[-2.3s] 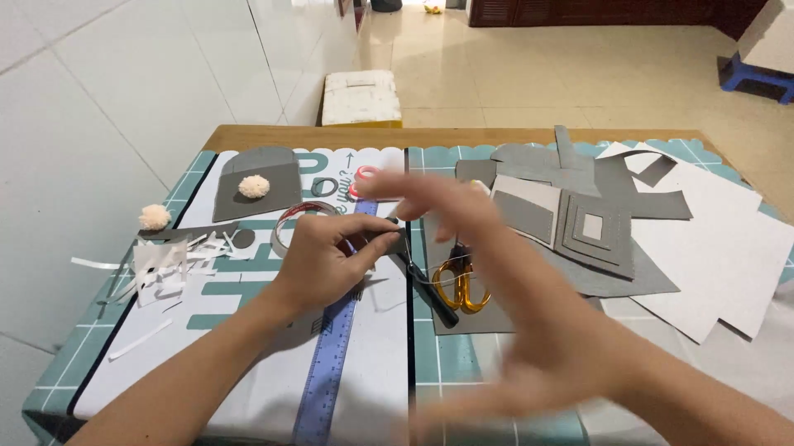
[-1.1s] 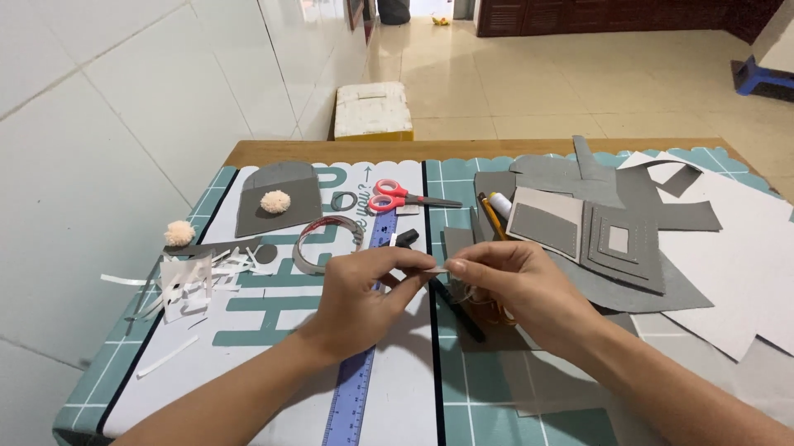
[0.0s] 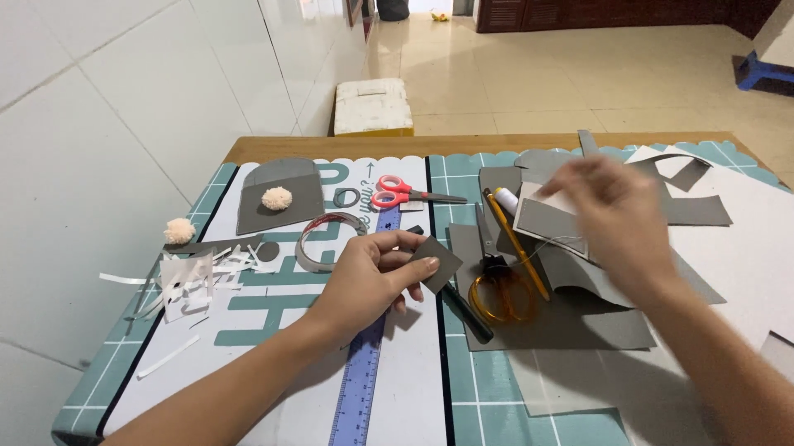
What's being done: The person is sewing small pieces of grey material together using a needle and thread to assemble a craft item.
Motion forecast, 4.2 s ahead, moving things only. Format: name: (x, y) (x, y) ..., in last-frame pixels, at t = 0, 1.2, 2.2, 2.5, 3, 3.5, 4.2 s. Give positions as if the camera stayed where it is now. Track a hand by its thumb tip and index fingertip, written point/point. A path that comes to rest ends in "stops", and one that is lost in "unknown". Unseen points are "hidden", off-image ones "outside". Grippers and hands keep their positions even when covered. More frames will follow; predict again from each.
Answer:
small grey fabric square: (438, 264) (437, 264) (451, 276) (458, 276) (453, 273) (449, 270) (430, 257)
sewing needle with white thread: (546, 204) (458, 258) (461, 266) (466, 261) (575, 238) (648, 169) (483, 248)
left hand: (436, 263)/(434, 246) (440, 268)/(439, 244) (439, 292)/(448, 276) (449, 287)/(457, 274) (444, 298)/(450, 284) (445, 290)/(444, 282) (429, 254)/(420, 254)
right hand: (558, 176)/(553, 178) (469, 266)/(463, 260) (479, 250)/(467, 249) (471, 253)/(474, 268) (605, 192)/(609, 179) (687, 124)/(684, 117) (486, 249)/(454, 242)

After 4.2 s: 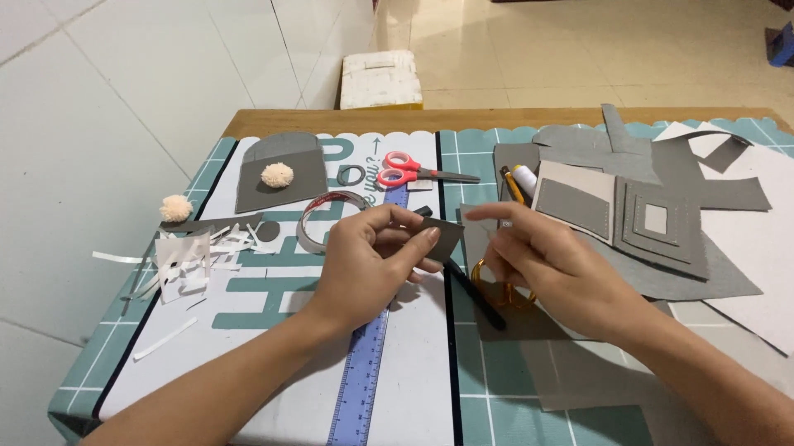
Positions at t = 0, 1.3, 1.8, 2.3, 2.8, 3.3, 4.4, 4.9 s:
small grey fabric square: (439, 240) (450, 260) (452, 261) (462, 251) (459, 254) (453, 256) (439, 250) (452, 266)
sewing needle with white thread: (496, 232) (466, 248) (466, 249) (473, 251) (471, 259) (471, 248) (468, 277) (476, 265)
left hand: (438, 237)/(428, 237) (451, 250)/(445, 241) (452, 255)/(449, 243) (451, 270)/(458, 253) (449, 282)/(466, 265) (459, 305)/(452, 303) (434, 277)/(441, 271) (449, 301)/(452, 294)
right hand: (500, 233)/(465, 224) (476, 253)/(486, 271) (479, 257)/(489, 274) (488, 262)/(499, 271) (483, 267)/(488, 269) (483, 264)/(484, 274) (483, 283)/(458, 247) (478, 272)/(481, 282)

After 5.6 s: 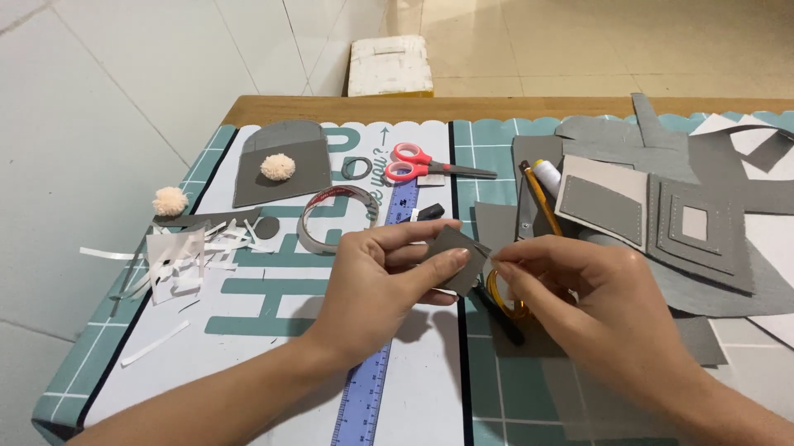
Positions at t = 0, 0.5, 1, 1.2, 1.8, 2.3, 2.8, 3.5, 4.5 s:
small grey fabric square: (458, 259) (458, 263) (458, 262) (458, 263) (459, 269) (471, 269) (474, 268) (469, 276) (406, 202)
sewing needle with white thread: (484, 250) (485, 254) (484, 253) (484, 252) (485, 256) (483, 263) (487, 270) (496, 285) (579, 190)
left hand: (464, 259)/(464, 223) (464, 261)/(469, 239) (465, 262)/(471, 241) (466, 264)/(472, 242) (468, 267)/(472, 250) (458, 285)/(470, 264) (469, 297)/(479, 280) (485, 310)/(490, 297) (409, 195)/(404, 194)
right hand: (510, 272)/(494, 275) (518, 275)/(498, 277) (513, 276)/(497, 276) (512, 275)/(495, 274) (508, 273)/(498, 278) (501, 272)/(492, 286) (501, 275)/(495, 291) (510, 296)/(489, 273) (589, 186)/(599, 183)

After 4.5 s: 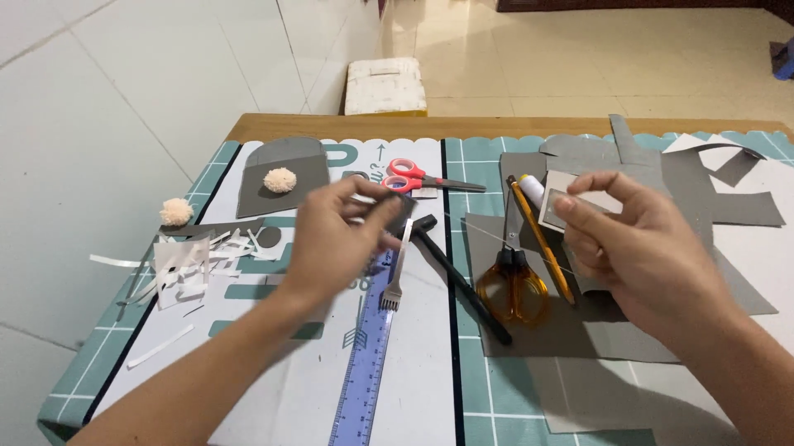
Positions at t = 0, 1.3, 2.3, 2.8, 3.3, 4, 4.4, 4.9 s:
small grey fabric square: (398, 213) (448, 268) (449, 271) (465, 281) (458, 258) (458, 270) (465, 274) (450, 258)
sewing needle with white thread: (555, 202) (479, 264) (479, 268) (480, 272) (472, 270) (475, 256) (508, 241) (689, 169)
left hand: (400, 206)/(397, 206) (452, 264)/(462, 252) (452, 268)/(465, 257) (458, 288)/(474, 269) (442, 271)/(456, 253) (438, 278)/(466, 266) (450, 285)/(475, 286) (431, 258)/(461, 270)
right hand: (563, 199)/(572, 196) (495, 275)/(493, 280) (496, 276)/(497, 284) (496, 285)/(499, 303) (480, 276)/(486, 317) (492, 258)/(474, 263) (537, 220)/(539, 233) (734, 156)/(736, 131)

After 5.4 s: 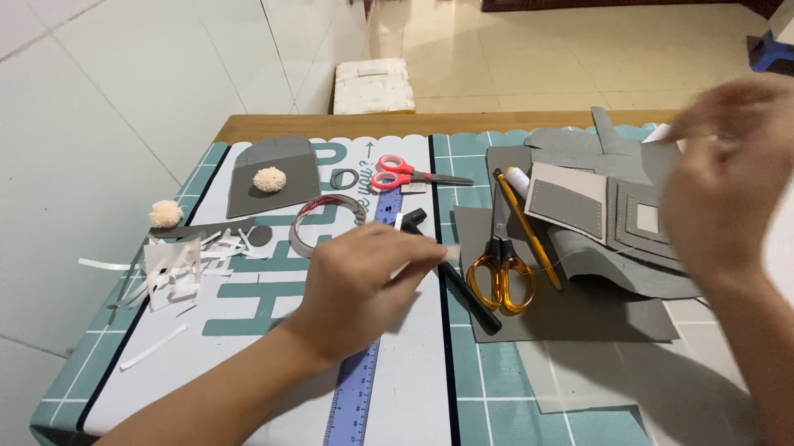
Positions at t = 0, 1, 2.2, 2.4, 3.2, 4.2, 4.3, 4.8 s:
small grey fabric square: (449, 254) (432, 248) (440, 257) (449, 265) (454, 270) (442, 257) (449, 259) (457, 277)
sewing needle with white thread: (676, 141) (470, 244) (468, 250) (467, 250) (469, 265) (456, 265) (456, 268) (469, 265)
left hand: (437, 261)/(441, 253) (436, 244)/(442, 230) (446, 263)/(447, 239) (441, 278)/(451, 259) (449, 293)/(457, 286) (432, 266)/(444, 246) (436, 272)/(452, 250) (444, 280)/(460, 264)
right hand: (705, 126)/(694, 129) (487, 260)/(489, 262) (486, 262)/(485, 266) (487, 258)/(486, 260) (481, 273)/(477, 277) (459, 274)/(464, 305) (462, 278)/(468, 310) (468, 279)/(502, 310)

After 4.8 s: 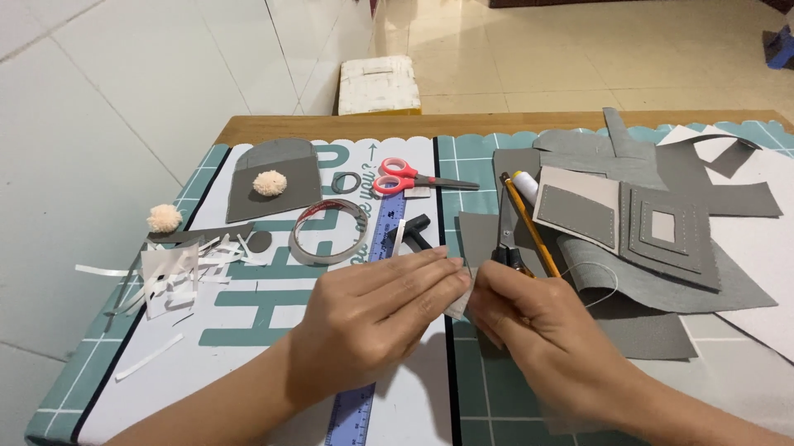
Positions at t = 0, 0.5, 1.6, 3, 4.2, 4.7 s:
small grey fabric square: (460, 295) (455, 283) (415, 238) (437, 270) (440, 264) (446, 270)
sewing needle with white thread: (474, 278) (467, 270) (553, 184) (471, 258) (456, 270) (464, 261)
left hand: (447, 297)/(464, 281) (442, 284)/(456, 271) (422, 231)/(424, 220) (445, 265)/(455, 248) (432, 268)/(443, 255) (442, 273)/(454, 262)
right hand: (473, 293)/(508, 327) (480, 271)/(467, 281) (562, 185)/(548, 182) (492, 270)/(486, 277) (466, 274)/(465, 301) (469, 267)/(466, 307)

